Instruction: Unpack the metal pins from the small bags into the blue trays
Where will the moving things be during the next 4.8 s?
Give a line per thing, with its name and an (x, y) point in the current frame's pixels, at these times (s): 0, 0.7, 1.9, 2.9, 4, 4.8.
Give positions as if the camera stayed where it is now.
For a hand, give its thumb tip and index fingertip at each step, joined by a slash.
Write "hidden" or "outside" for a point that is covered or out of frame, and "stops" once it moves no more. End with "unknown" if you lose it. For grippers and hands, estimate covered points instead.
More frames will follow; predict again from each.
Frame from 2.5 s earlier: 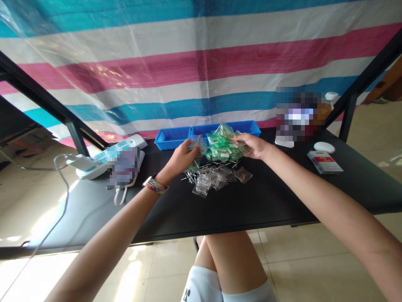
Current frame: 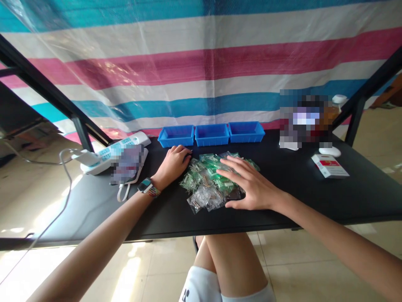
pile of small green and clear bags of pins: (215, 180) (222, 176) (225, 167) (231, 169) (229, 178) (227, 180)
left hand: (190, 156)/(193, 155) (196, 168)/(198, 166) (206, 197)/(210, 172) (216, 189)/(216, 173) (223, 185)/(225, 163) (215, 185)/(212, 160)
right hand: (226, 204)/(216, 172) (207, 200)/(201, 180) (237, 141)/(240, 141) (251, 152)/(253, 150) (239, 150)/(230, 146) (237, 171)/(231, 152)

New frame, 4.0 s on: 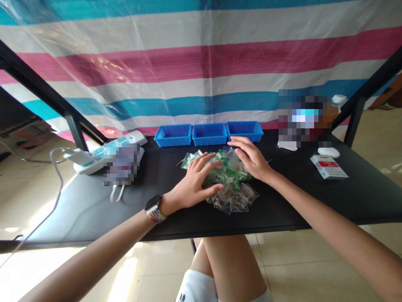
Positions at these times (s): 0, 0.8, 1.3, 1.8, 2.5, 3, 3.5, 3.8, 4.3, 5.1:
pile of small green and clear bags of pins: (226, 179) (224, 181) (221, 182) (218, 183) (216, 178) stops
left hand: (221, 185)/(222, 163) (212, 186)/(209, 160) (206, 190)/(206, 160) (223, 224)/(237, 193) (229, 208)/(236, 189) (230, 192)/(238, 172) (187, 149)/(190, 135) stops
right hand: (237, 150)/(228, 145) (235, 171)/(229, 152) (232, 161)/(226, 149) (217, 160)/(209, 156) (219, 151)/(212, 145) (244, 143)/(238, 133) (238, 139)/(230, 135) (239, 139)/(230, 136) (238, 139)/(230, 136) (234, 158)/(236, 160)

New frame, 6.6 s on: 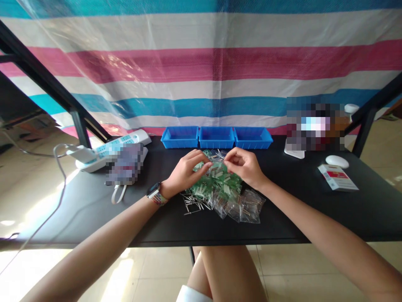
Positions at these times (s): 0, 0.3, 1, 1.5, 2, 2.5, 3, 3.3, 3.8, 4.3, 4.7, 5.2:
small clear plastic bag: hidden hidden (224, 151) (215, 160) (213, 161) (175, 133) hidden hidden hidden hidden hidden hidden
small green bag of pins: hidden hidden hidden hidden hidden hidden (225, 165) (224, 159) (213, 162) (256, 128) (252, 139) (252, 139)
metal pin: (222, 160) (221, 135) hidden hidden hidden hidden hidden hidden hidden hidden hidden hidden
left hand: (211, 166)/(209, 168) (212, 169)/(215, 166) (208, 162)/(213, 152) (212, 162)/(210, 163) (207, 162)/(214, 155) (180, 136)/(179, 137) (186, 141)/(186, 136) (210, 168)/(218, 154) (208, 161)/(206, 162) (206, 164)/(211, 159) (209, 170)/(213, 162) (212, 164)/(210, 159)
right hand: (223, 161)/(226, 160) (235, 145)/(231, 143) (229, 150)/(229, 150) (222, 162)/(217, 160) (222, 159)/(220, 163) (228, 176)/(224, 175) (231, 158)/(229, 161) (229, 153)/(230, 156) (219, 171)/(218, 164) (249, 135)/(245, 139) (227, 162)/(224, 165) (224, 167)/(215, 161)

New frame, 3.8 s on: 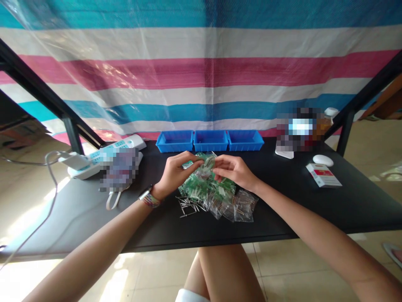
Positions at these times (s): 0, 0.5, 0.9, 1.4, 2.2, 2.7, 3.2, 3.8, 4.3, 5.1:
small green bag of pins: (207, 164) (247, 131) (244, 141) stops
small clear plastic bag: hidden hidden hidden (208, 165) (207, 164) (174, 137) hidden hidden hidden hidden
small clear plastic bag: hidden hidden hidden hidden hidden hidden (210, 158) (207, 164) (210, 161) (174, 142)
left hand: (203, 164)/(201, 165) (201, 166)/(205, 162) (204, 173)/(207, 165) (206, 167)/(204, 162) (201, 162)/(204, 158) (171, 136)/(174, 143) (181, 145)/(184, 138) (203, 163)/(204, 163) (202, 164)/(207, 160) (171, 141)/(167, 133)
right hand: (213, 173)/(212, 166) (241, 137)/(238, 141) (221, 164)/(219, 167) (218, 169)/(209, 164) (217, 161)/(214, 165) (215, 170)/(210, 168) (218, 165)/(210, 163) (213, 171)/(211, 163) (216, 164)/(215, 165) (221, 168)/(216, 169)

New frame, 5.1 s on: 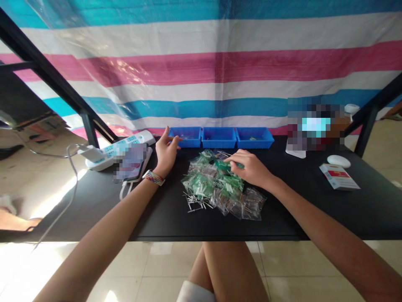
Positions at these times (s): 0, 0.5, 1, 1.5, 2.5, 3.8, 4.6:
small green bag of pins: hidden (224, 159) (219, 162) (216, 156) (259, 132) stops
metal pin: hidden hidden hidden hidden hidden (233, 151) (218, 161)
left hand: (180, 137)/(176, 129) (214, 169)/(221, 161) (211, 161)/(216, 150) (213, 160)/(209, 163) (211, 162)/(215, 160) (209, 161)/(214, 157) (211, 162)/(209, 164)
right hand: (229, 165)/(224, 166) (229, 155)/(227, 159) (223, 164)/(225, 165) (229, 159)/(227, 153) (236, 155)/(232, 157) (236, 152)/(236, 155) (224, 165)/(224, 167)

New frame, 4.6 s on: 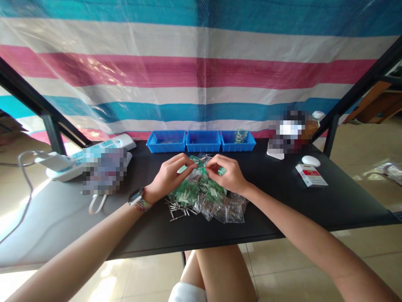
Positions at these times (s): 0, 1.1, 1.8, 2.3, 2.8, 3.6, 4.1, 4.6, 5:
metal pin: hidden hidden hidden (210, 160) (201, 165) (202, 166) (207, 134) hidden hidden
left hand: (194, 167)/(193, 170) (194, 167)/(194, 173) (198, 172)/(203, 167) (198, 169)/(200, 159) (197, 169)/(196, 170) (196, 167)/(194, 171) (190, 165)/(194, 168) (193, 167)/(195, 172) (193, 168)/(194, 172)
right hand: (207, 170)/(207, 172) (220, 151)/(217, 150) (217, 162)/(212, 164) (215, 162)/(210, 154) (203, 170)/(203, 163) (205, 167)/(208, 165) (213, 155)/(211, 146) (210, 163)/(204, 158) (210, 163)/(205, 156)

